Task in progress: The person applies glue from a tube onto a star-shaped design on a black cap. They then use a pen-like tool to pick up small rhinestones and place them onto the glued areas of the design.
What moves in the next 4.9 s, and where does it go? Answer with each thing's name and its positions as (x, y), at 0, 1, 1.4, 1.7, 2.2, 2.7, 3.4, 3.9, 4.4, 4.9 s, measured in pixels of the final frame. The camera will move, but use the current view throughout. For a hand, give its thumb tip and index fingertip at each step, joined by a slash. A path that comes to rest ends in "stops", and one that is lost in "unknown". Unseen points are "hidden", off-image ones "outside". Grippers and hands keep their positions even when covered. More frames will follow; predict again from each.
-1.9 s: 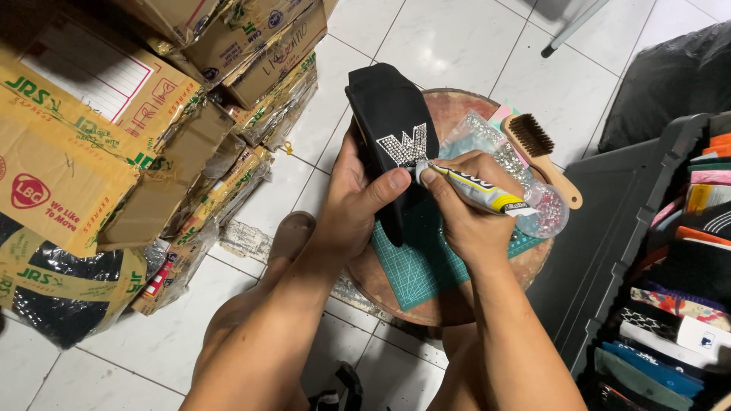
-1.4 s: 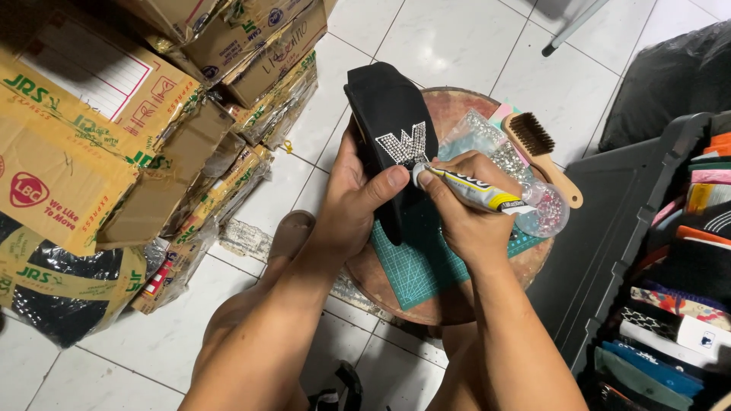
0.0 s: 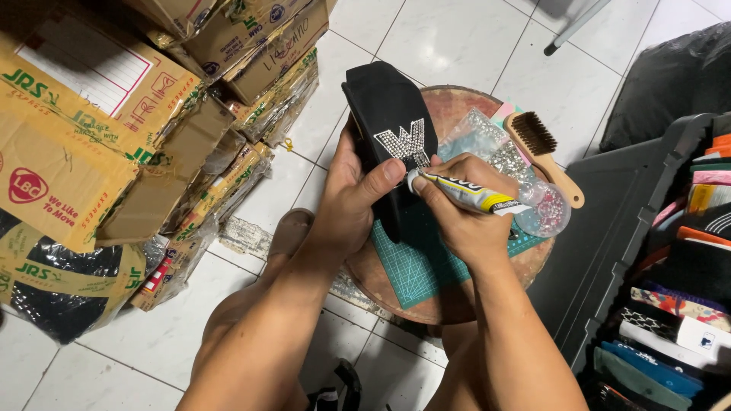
left hand: (401, 167)/(386, 113) (393, 159)/(382, 112) (392, 161)/(382, 111) (389, 160)/(380, 112) (388, 158)/(379, 112) (385, 156)/(379, 112) (383, 153)/(378, 111) (380, 149)/(379, 110) stops

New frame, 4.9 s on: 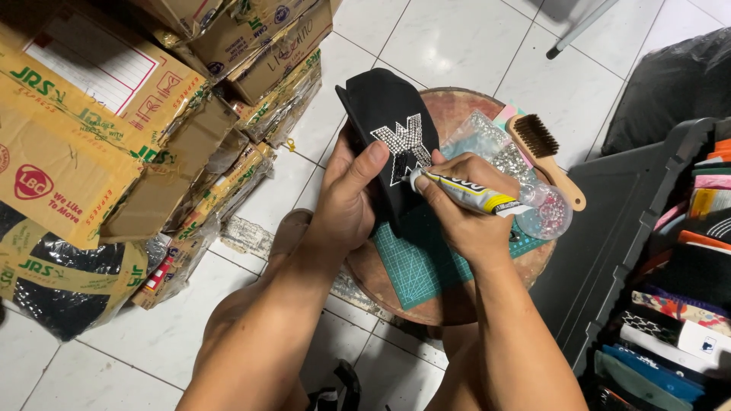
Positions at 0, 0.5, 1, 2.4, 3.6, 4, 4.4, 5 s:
black cap with rhinestone design: (388, 134) (390, 135) (396, 142) (401, 150) (403, 137) stops
white and yellow glue tube: (469, 193) (475, 189) (493, 177) (512, 170) (507, 180) (494, 182) stops
left hand: (385, 147)/(385, 110) (386, 148)/(385, 110) (369, 145)/(388, 117) (376, 146)/(400, 129) (397, 175)/(398, 114) (402, 175)/(398, 111) stops
right hand: (417, 175)/(436, 188) (423, 174)/(443, 184) (441, 170)/(471, 180) (456, 160)/(486, 168) (452, 173)/(481, 182) (442, 169)/(467, 178) (447, 164)/(469, 176) (453, 164)/(475, 180)

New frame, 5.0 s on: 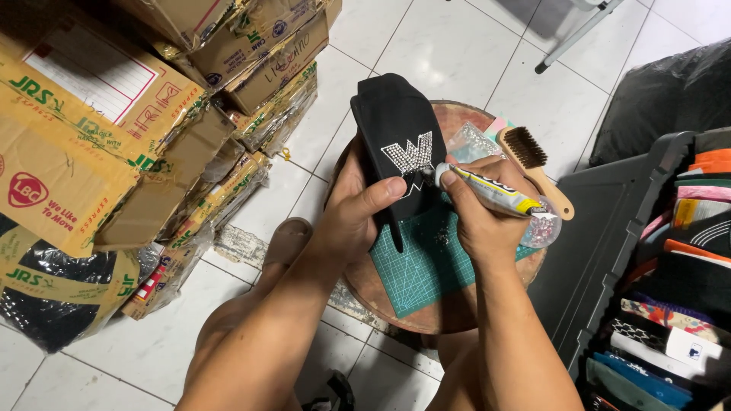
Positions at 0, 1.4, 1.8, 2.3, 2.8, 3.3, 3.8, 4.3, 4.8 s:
black cap with rhinestone design: (399, 146) (400, 148) (399, 148) (399, 147) (403, 151) (403, 150) (398, 150) (391, 165) (353, 144)
white and yellow glue tube: (490, 191) (492, 191) (488, 191) (492, 190) (511, 179) (502, 182) (550, 173) (611, 162) (515, 202)
left hand: (403, 183)/(391, 122) (400, 180)/(392, 123) (399, 182)/(391, 122) (403, 182)/(392, 123) (405, 182)/(394, 123) (404, 183)/(394, 121) (399, 187)/(401, 123) (391, 198)/(390, 121) (359, 166)/(329, 85)
right hand: (447, 174)/(469, 190) (444, 173)/(468, 187) (443, 173)/(464, 187) (445, 173)/(469, 187) (460, 168)/(487, 179) (449, 175)/(478, 183) outside (604, 144)/(594, 140) (495, 186)/(489, 202)

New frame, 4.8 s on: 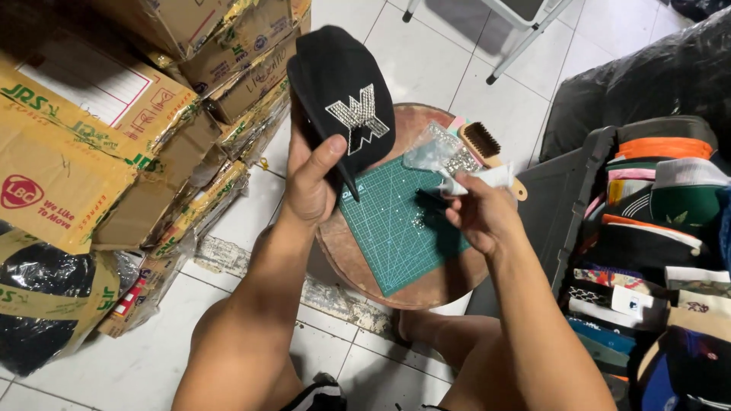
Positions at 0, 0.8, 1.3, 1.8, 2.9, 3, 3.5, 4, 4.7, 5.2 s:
black cap with rhinestone design: (343, 102) (362, 122) (369, 155) (422, 165) stops
white and yellow glue tube: (482, 180) (484, 149) (497, 158) (504, 162) (522, 172) (522, 172) (523, 173) (524, 172) (515, 175) (511, 171)
small white glue nozzle cap: (441, 181) (441, 181) (441, 181) (441, 181) (499, 197) (500, 197) (499, 198) (500, 200) (493, 195) (479, 201)
left hand: (346, 137)/(316, 75) (322, 167)/(310, 137) (334, 214)/(265, 196) (430, 197)/(429, 187) (488, 203)/(479, 156) (488, 203)/(480, 155) (487, 203)/(477, 154) (486, 204)/(481, 152) (508, 202)/(520, 161) (479, 211)/(465, 180)
right hand: (463, 168)/(460, 183) (478, 144)/(476, 152) (487, 156)/(483, 159) (493, 161)/(490, 166) (511, 168)/(509, 173) (509, 170)/(509, 174) (511, 169)/(509, 172) (510, 169)/(511, 171) (497, 172)/(502, 172) (494, 170)/(494, 174)

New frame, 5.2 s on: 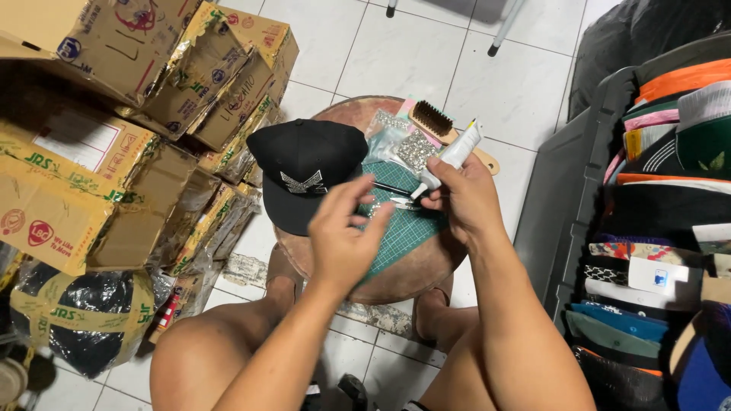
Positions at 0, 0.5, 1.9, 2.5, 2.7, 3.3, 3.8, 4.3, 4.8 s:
black cap with rhinestone design: (306, 172) (313, 181) (292, 156) (260, 123) (250, 115) (244, 110) (248, 103) (259, 106) (258, 106)
white and yellow glue tube: (452, 155) (382, 116) (380, 131) stops
black rhinestone picker pen: (393, 190) (393, 190) (393, 190) (386, 187) (385, 179) (412, 168) (401, 180) (397, 182) (414, 161)
left hand: (395, 205)/(373, 177) (281, 235)/(267, 240) (270, 212)/(253, 201) (217, 155)/(235, 136) (204, 149)/(232, 133) (187, 136)/(241, 106) (198, 130)/(253, 94) (206, 133)/(267, 96) (209, 135)/(270, 97)
right hand: (433, 158)/(441, 161) (394, 131)/(406, 125) (446, 187)/(448, 184) (408, 195)/(414, 186) (407, 193)/(419, 184) (412, 183)/(411, 175) (404, 193)/(403, 191) (399, 198)/(397, 193) (425, 173)/(424, 168)

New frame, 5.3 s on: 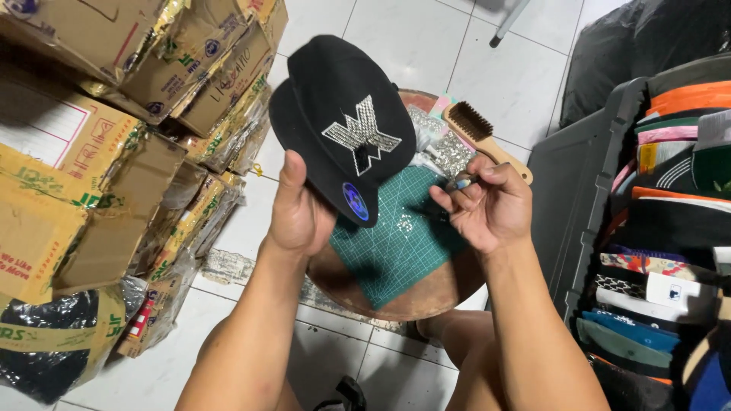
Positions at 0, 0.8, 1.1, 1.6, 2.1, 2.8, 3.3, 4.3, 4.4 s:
black cap with rhinestone design: (343, 124) (345, 150) (340, 156) (343, 161) (343, 169) stops
black rhinestone picker pen: (471, 180) (481, 161) (473, 161) (449, 176) (434, 198) (429, 208) stops
left hand: (287, 150)/(336, 119) (289, 146)/(324, 117) (280, 145)/(320, 115) (297, 146)/(318, 119) (284, 143)/(318, 119) (288, 144)/(323, 123) stops
right hand: (493, 169)/(476, 164) (488, 161)/(474, 149) (472, 163)/(464, 150) (431, 174)/(436, 167) (409, 196)/(419, 190) (399, 202)/(406, 196) stops

